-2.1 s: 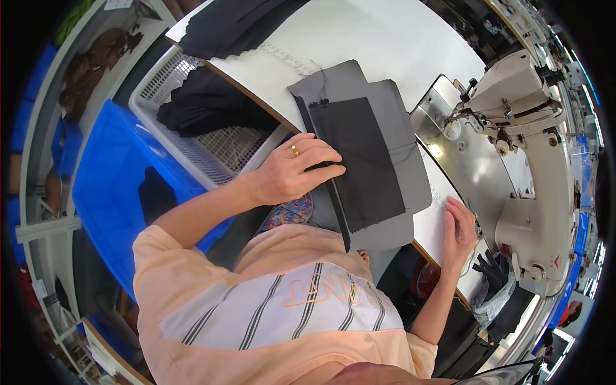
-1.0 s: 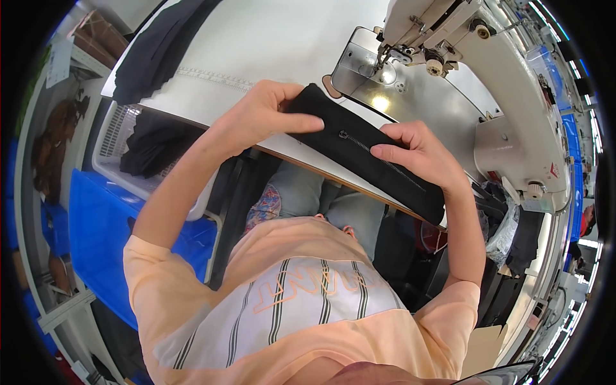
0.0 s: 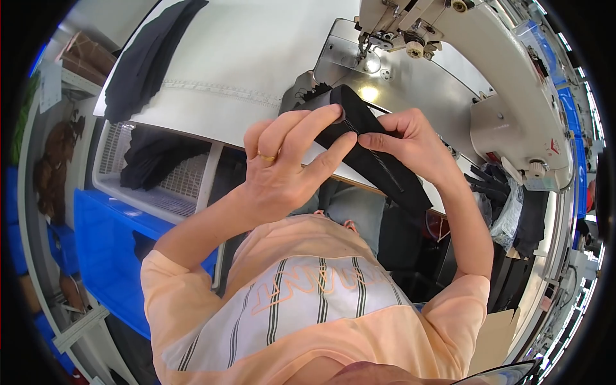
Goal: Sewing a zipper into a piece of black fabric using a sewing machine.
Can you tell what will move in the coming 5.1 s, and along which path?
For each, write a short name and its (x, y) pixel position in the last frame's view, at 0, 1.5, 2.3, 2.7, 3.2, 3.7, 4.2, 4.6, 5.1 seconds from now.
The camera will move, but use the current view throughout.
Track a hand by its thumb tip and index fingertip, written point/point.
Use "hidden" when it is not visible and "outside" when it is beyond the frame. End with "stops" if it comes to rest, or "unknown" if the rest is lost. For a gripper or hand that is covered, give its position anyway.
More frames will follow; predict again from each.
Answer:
black and gray zippered fabric panel: (371, 154) (368, 149) (374, 150) (367, 163) (367, 165) (365, 167) (362, 162) (362, 161) (379, 139)
left hand: (324, 156)/(347, 139) (332, 122)/(336, 144) (349, 134)/(344, 154) (341, 131)/(333, 156) (341, 134)/(332, 159) (335, 131)/(331, 135) (332, 115)/(331, 106) (331, 117)/(330, 110) (348, 98)/(334, 72)
right hand: (361, 140)/(371, 152) (359, 109)/(372, 121) (350, 111)/(353, 109) (357, 113)/(357, 117) (353, 116)/(353, 122) (345, 115)/(349, 113) (368, 112)/(366, 115) (367, 115)/(371, 120) (373, 119)/(377, 122)

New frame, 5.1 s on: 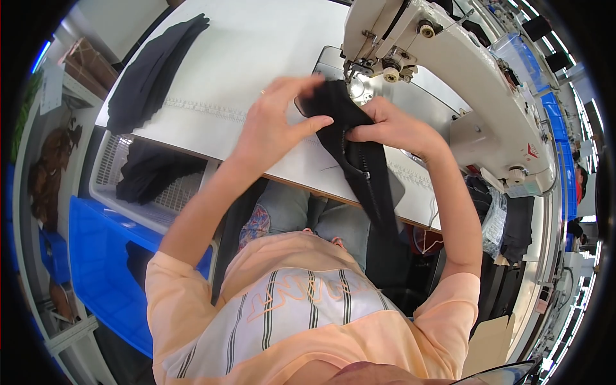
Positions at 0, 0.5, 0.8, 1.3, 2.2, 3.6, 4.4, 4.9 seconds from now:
black and gray zippered fabric panel: (358, 156) (358, 131) (337, 106) (342, 155) (343, 170) (346, 179) stops
left hand: (329, 119)/(317, 96) (329, 126)/(327, 119) (331, 137)/(321, 108) (313, 131)/(322, 125) (325, 148)/(332, 143) (330, 155)/(336, 152) (329, 156)/(335, 152) (333, 161)/(339, 154)
right hand: (353, 138)/(357, 141) (365, 140)/(366, 133) (365, 154)/(358, 123) (346, 162)/(350, 139) (368, 139)/(359, 137) (372, 144)/(361, 149) (359, 161)/(360, 161) (352, 159)/(361, 157)

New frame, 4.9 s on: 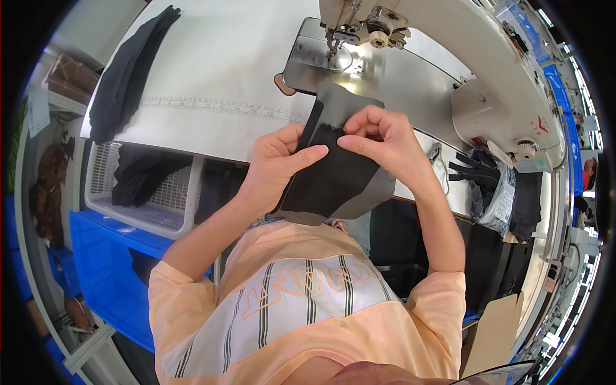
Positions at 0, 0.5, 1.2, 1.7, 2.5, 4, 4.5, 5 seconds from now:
black and gray zippered fabric panel: (335, 166) (334, 168) (333, 167) (332, 168) (340, 174) (267, 101) (267, 101) (265, 108)
left hand: (321, 144)/(327, 135) (326, 149)/(328, 137) (321, 143)/(323, 122) unknown
right hand: (342, 139)/(352, 135) (336, 149)/(350, 146) (350, 141)/(344, 138) (354, 139)/(343, 139) (352, 161)/(365, 152) (351, 145)/(341, 133) (351, 138)/(330, 118) (350, 136)/(332, 117)

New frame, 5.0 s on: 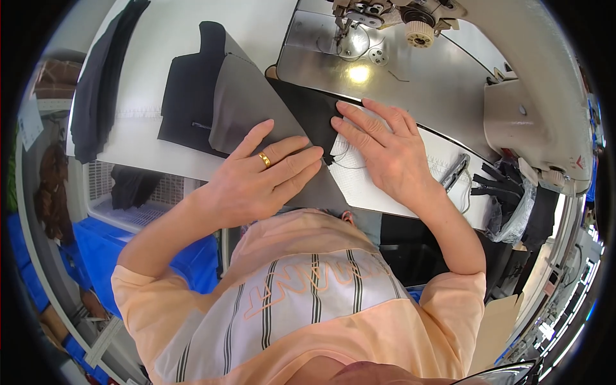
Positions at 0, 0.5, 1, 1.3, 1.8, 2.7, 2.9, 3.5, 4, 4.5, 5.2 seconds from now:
black and gray zippered fabric panel: (255, 114) (253, 111) (272, 33) (269, 31) (268, 34) (251, 73) (249, 72) (263, 38) (266, 24) stops
left hand: (291, 181)/(312, 163) (293, 178)/(313, 157) (312, 86)/(335, 70) (311, 87)/(334, 68) (311, 86)/(334, 68) (292, 132)/(312, 110) (291, 130)/(312, 108) (309, 85)/(332, 66) (311, 69)/(334, 52) stops
right hand: (364, 143)/(342, 121) (356, 153)/(341, 122) (378, 81)/(364, 62) (378, 73)/(362, 54) (384, 55)/(383, 41) (361, 52)/(365, 52) (400, 70)/(405, 67) (384, 74)/(374, 60) (380, 85)/(353, 51) (365, 61)/(363, 39) (360, 59)/(361, 40)

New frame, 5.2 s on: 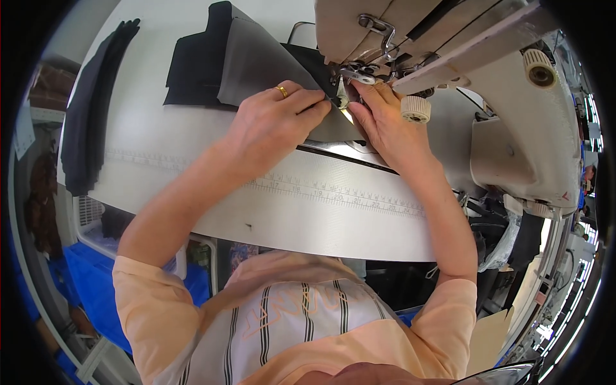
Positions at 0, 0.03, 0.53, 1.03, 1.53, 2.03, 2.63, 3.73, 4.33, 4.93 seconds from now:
black and gray zippered fabric panel: (258, 70) (258, 70) (258, 71) (259, 70) (262, 66) (261, 66) (265, 59) (270, 50) (278, 44) (278, 41)
left hand: (297, 119)/(326, 102) (298, 119)/(326, 102) (296, 117)/(325, 102) (294, 118)/(328, 100) (302, 121)/(324, 101) (304, 121)/(325, 102) (306, 114)/(328, 97) (297, 109)/(333, 94) (293, 100)/(323, 89) (293, 92)/(321, 86)
right hand: (351, 107)/(352, 86) (350, 107)/(353, 86) (352, 105)/(354, 87) (353, 104)/(355, 91) (363, 127)/(344, 104) (359, 123)/(340, 100) (357, 114)/(343, 97) (355, 111)/(344, 91) (347, 110)/(347, 95) (348, 107)/(341, 88)

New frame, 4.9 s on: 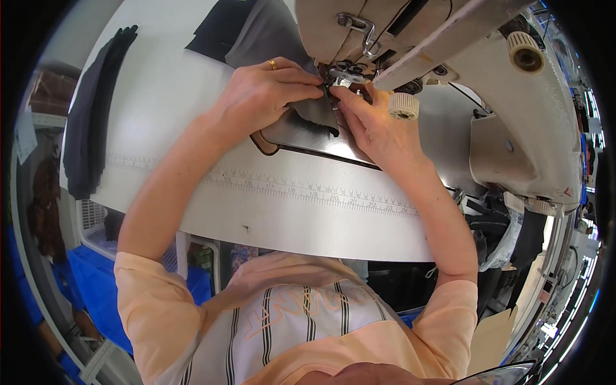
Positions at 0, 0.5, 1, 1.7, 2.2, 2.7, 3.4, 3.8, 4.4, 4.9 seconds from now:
black and gray zippered fabric panel: (269, 45) (270, 43) (271, 42) (272, 41) (259, 67) (256, 59) (190, 169) (181, 211) (190, 221) (186, 218)
metal thread snips: hidden hidden hidden hidden (448, 224) (448, 224) (448, 224) (448, 224) (405, 189) (272, 190)
left hand: (286, 95)/(314, 88) (285, 94)/(315, 87) (286, 94)/(316, 86) (285, 93)/(316, 87) (269, 117)/(300, 104) (284, 107)/(318, 86) (234, 204)/(249, 177) (209, 249)/(227, 220) (226, 251)/(248, 231) (228, 254)/(249, 233)
right hand: (342, 109)/(334, 89) (343, 106)/(335, 87) (343, 106)/(336, 87) (345, 112)/(339, 98) (345, 107)/(351, 101) (586, 207)/(595, 214) (578, 180)/(573, 178) (584, 200)/(588, 200) (417, 190)/(414, 178) (284, 185)/(301, 170)

